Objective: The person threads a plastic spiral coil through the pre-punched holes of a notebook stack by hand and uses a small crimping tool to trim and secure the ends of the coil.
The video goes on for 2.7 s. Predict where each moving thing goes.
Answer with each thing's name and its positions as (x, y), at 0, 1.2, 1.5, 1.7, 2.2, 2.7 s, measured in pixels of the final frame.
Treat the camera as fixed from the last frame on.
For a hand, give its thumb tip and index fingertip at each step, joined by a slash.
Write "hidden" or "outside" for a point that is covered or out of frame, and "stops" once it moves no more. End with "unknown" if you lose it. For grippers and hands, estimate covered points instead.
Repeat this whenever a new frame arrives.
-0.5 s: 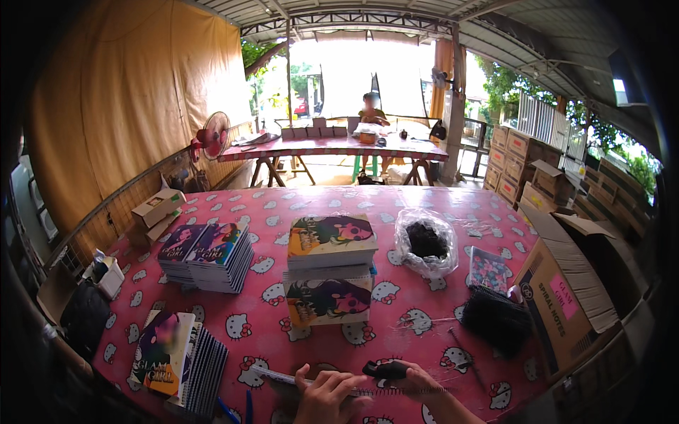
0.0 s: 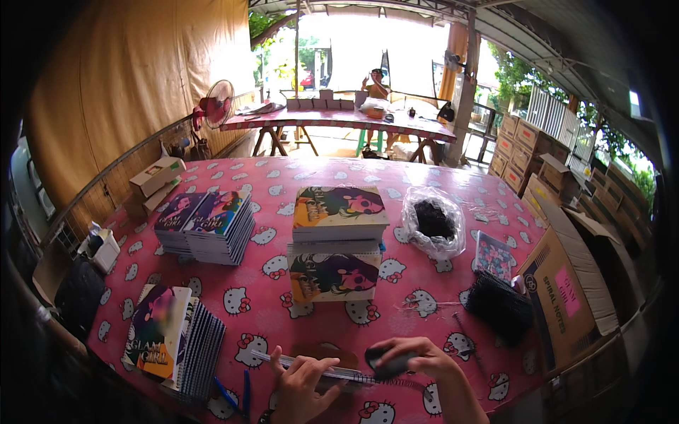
small black hand tool: (388, 361) (344, 360) (332, 357) (324, 361) (302, 348) (295, 336)
black spiral coil: (393, 383) (368, 382) (369, 380) (372, 381) (348, 377) (326, 372)
left hand: (343, 381)/(336, 361) (285, 356)/(265, 335) (269, 357)/(271, 341) (272, 358)/(268, 342) (270, 359)/(267, 347) (274, 360)/(261, 338)
right hand: (410, 367)/(384, 361) (368, 363)/(341, 360) (340, 358)/(328, 350) (337, 360)/(322, 355) (310, 351)/(306, 343) (300, 343)/(300, 337)

